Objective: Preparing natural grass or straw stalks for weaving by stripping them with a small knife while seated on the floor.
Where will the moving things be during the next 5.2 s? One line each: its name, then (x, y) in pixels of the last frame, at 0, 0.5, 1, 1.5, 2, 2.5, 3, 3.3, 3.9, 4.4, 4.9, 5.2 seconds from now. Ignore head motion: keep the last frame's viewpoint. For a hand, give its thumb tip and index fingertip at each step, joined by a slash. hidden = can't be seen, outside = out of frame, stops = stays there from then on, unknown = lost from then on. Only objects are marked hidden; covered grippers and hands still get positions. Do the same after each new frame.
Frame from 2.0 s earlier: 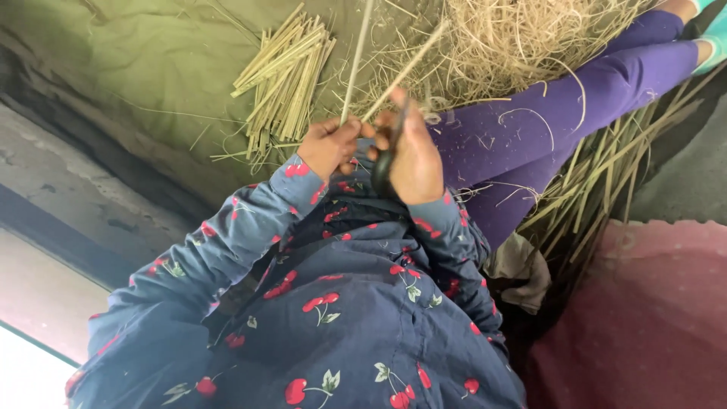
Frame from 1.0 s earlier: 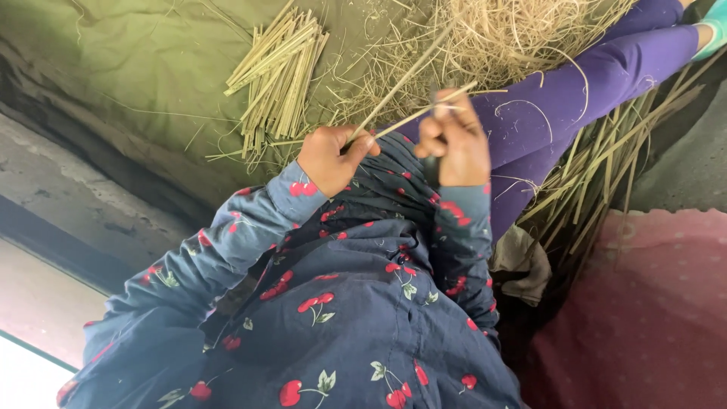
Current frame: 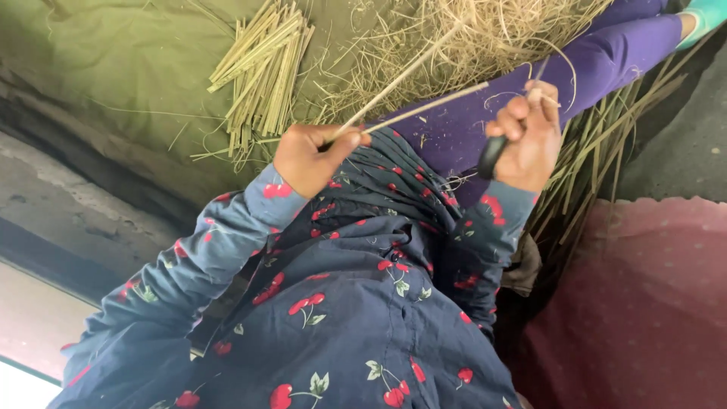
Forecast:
small curved knife with dark handle: (513, 119) (481, 119) (437, 131) (453, 115) (458, 130) (460, 129) (430, 114) (408, 133) (474, 132) (450, 106) (437, 142) (412, 145)
thin pale straw stalk: (423, 109) (420, 126) (398, 135) (408, 97) (387, 150) (382, 168) (404, 97) (415, 108) (417, 123) (399, 92) (399, 87) (400, 102)
thin pale straw stalk: (398, 80) (418, 105) (402, 79) (416, 58) (417, 24) (403, 25) (359, 22) (386, 31) (394, 42) (365, 24) (324, 24) (371, 31)
left hand: (353, 141)/(363, 138) (356, 147)/(373, 147) (381, 128)/(396, 129) (395, 108)/(409, 118) (383, 101)/(381, 86) (375, 109)/(406, 88) (390, 111)/(394, 112) (388, 125)/(393, 131) (398, 133)/(398, 144) (380, 106)/(402, 92) (384, 97)/(404, 90) (384, 110)/(403, 104)
right hand: (533, 96)/(534, 85) (481, 94)/(496, 77) (420, 110)/(425, 104) (447, 103)/(446, 96) (449, 106)/(453, 103) (445, 106)/(447, 104) (433, 117)/(427, 89) (413, 124)/(408, 113) (502, 89)/(502, 77) (455, 98)/(443, 92) (462, 113)/(450, 95) (417, 141)/(415, 110)

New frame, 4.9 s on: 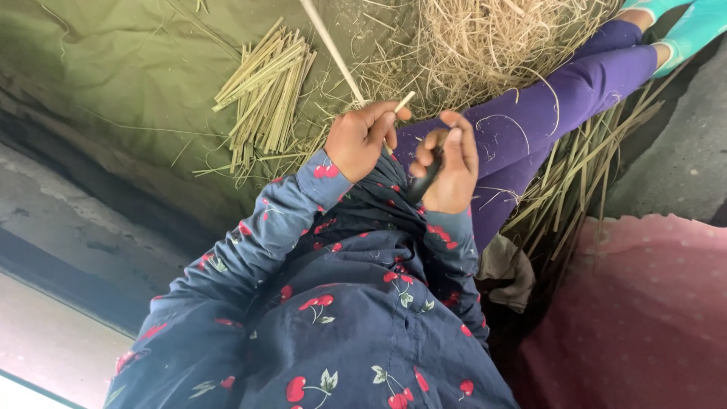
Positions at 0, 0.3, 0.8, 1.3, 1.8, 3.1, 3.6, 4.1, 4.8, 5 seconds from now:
small curved knife with dark handle: (435, 157) (412, 160) (423, 147) (423, 144) (417, 141) (418, 140) (413, 139) (412, 142) (490, 160) (495, 159)
thin pale straw stalk: (400, 107) (401, 121) (411, 125) (425, 125) (421, 126) (419, 133) (417, 125) (414, 136) (298, 170) hidden
thin pale straw stalk: (332, 50) (374, 56) (420, 62) (433, 79) (427, 75) (429, 76) (417, 77) (429, 81) (493, 133) (496, 133)
left hand: (386, 116)/(404, 109) (385, 127)/(404, 122) (401, 134)/(417, 114) (415, 139)/(420, 121) (415, 140)/(416, 147) (414, 144)/(413, 136) (411, 142)/(407, 132) (412, 145)/(409, 139) (404, 154)/(399, 162) (376, 139)/(369, 146)
right hand: (459, 130)/(447, 114) (417, 156)/(415, 128) (427, 152)/(429, 127) (421, 152)/(437, 117) (416, 153)/(428, 118) (416, 150)/(425, 120) (410, 153)/(426, 120) (413, 155)/(415, 128) (499, 138)/(491, 137) (503, 138)/(497, 133)

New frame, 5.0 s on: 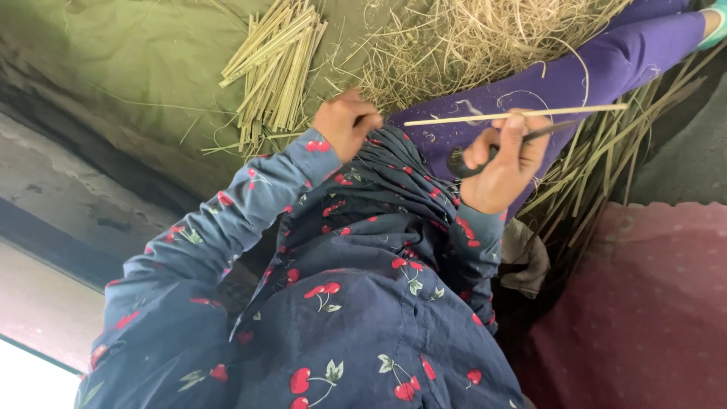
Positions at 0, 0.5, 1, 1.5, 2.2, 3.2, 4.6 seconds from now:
small curved knife with dark handle: (513, 143) (503, 136) (420, 123) (501, 108) (394, 131) (416, 136) (409, 135)
thin pale straw stalk: (516, 115) (506, 106) (505, 80) (481, 101) (470, 77) (489, 78) (473, 86)
left hand: (384, 119)/(377, 126) (409, 132)/(414, 130) (412, 122)/(404, 127) (394, 137)/(391, 138) (383, 133)/(377, 139) (409, 134)/(405, 143) (409, 128)/(399, 137)
right hand: (523, 121)/(517, 115) (511, 113)/(505, 105) (426, 125)/(415, 109) (504, 96)/(500, 83) (401, 134)/(393, 118) (424, 135)/(417, 121) (416, 138)/(409, 131)

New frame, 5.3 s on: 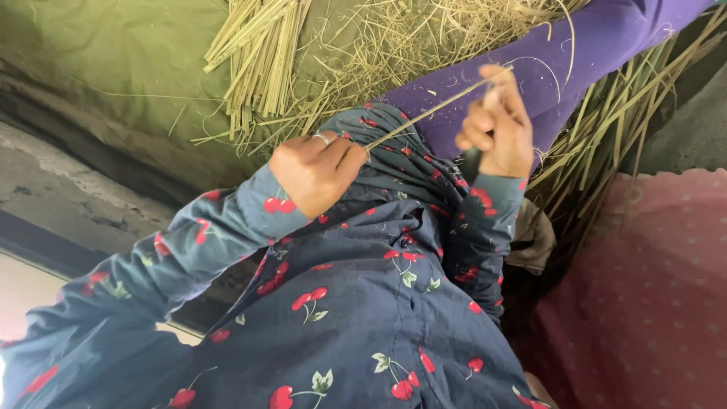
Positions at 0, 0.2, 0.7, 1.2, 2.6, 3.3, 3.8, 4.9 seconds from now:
small curved knife with dark handle: (482, 123) (395, 139) (461, 121) (408, 139) (475, 128) (457, 102) (467, 122) (449, 118)
thin pale straw stalk: (432, 111) (454, 80) (439, 116) (444, 97) (455, 123) (443, 91) (380, 44) (440, 76)
left hand: (351, 155)/(353, 152) (378, 117)/(369, 140) (379, 141)/(366, 155) (365, 134)/(349, 154) (371, 166)/(361, 178) (358, 89)/(360, 93) (361, 31)/(364, 36) (383, 104)/(394, 111)
right hand: (496, 89)/(489, 70) (399, 137)/(387, 120) (461, 114)/(460, 108) (411, 135)/(399, 114) (475, 119)/(476, 107) (459, 101)/(455, 84) (487, 98)/(484, 77) (468, 96)/(452, 76)

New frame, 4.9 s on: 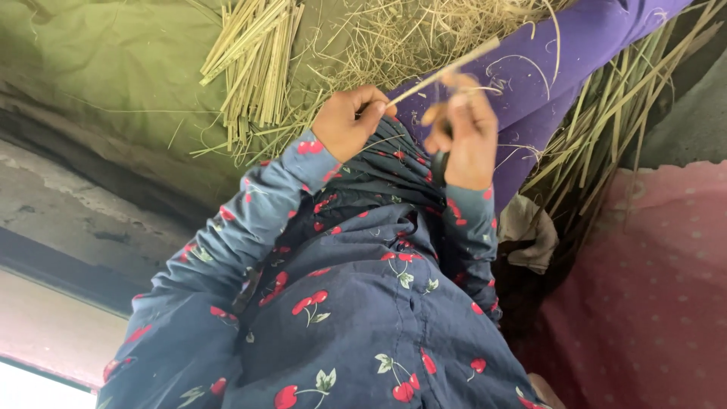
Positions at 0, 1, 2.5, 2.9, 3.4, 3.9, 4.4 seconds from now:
small curved knife with dark handle: (443, 119) (492, 133) (453, 117) (456, 117) (450, 115) (417, 132) (488, 114)
thin pale straw stalk: (434, 77) (397, 96) (414, 130) (415, 91) (428, 119) (420, 97) (431, 131)
left hand: (378, 107)/(389, 114) (341, 139)/(348, 145) (360, 159)/(364, 169) (369, 137)/(369, 142) (380, 160)/(375, 166) (371, 145)/(368, 151) (370, 173)/(367, 180)
right hand: (462, 96)/(445, 77) (511, 113)/(498, 74) (446, 117)/(438, 104) (449, 117)/(441, 85) (452, 114)/(445, 96) (419, 136)/(402, 113) (490, 102)/(501, 72)

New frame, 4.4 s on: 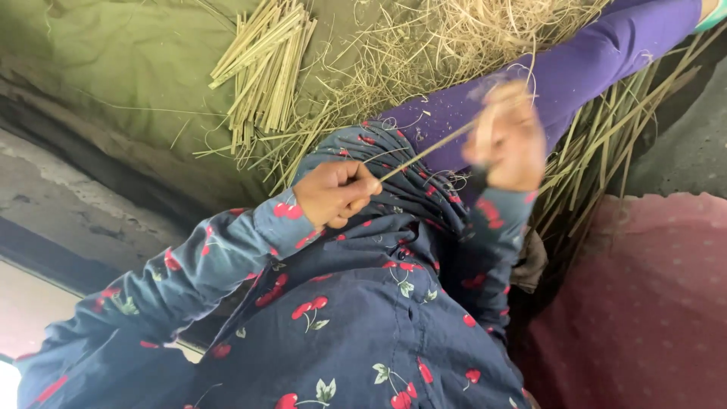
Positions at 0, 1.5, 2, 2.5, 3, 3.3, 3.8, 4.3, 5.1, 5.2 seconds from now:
small curved knife with dark handle: (486, 136) (472, 135) (428, 131) (421, 128) (410, 126) (412, 126) (436, 141) (437, 166) (442, 157) (456, 152)
thin pale straw stalk: (434, 149) (428, 122) (410, 106) (406, 105) (412, 108) (415, 111) (390, 102) (402, 112) (383, 83) (377, 77)
left hand: (374, 186)/(370, 193) (389, 130)/(360, 129) (397, 108)/(416, 95) (393, 119)/(410, 102) (408, 119)/(401, 139) (409, 122)/(396, 142) (393, 119)/(398, 84) (413, 137)/(425, 96) (395, 101)/(401, 72) (395, 89)/(385, 59)
right hand: (488, 126)/(499, 99) (490, 115)/(482, 115) (413, 136)/(403, 129) (417, 138)/(439, 98) (410, 139)/(424, 98) (411, 140)/(426, 98) (448, 132)/(416, 108) (469, 134)/(400, 127) (462, 139)/(423, 114) (494, 137)/(452, 108)

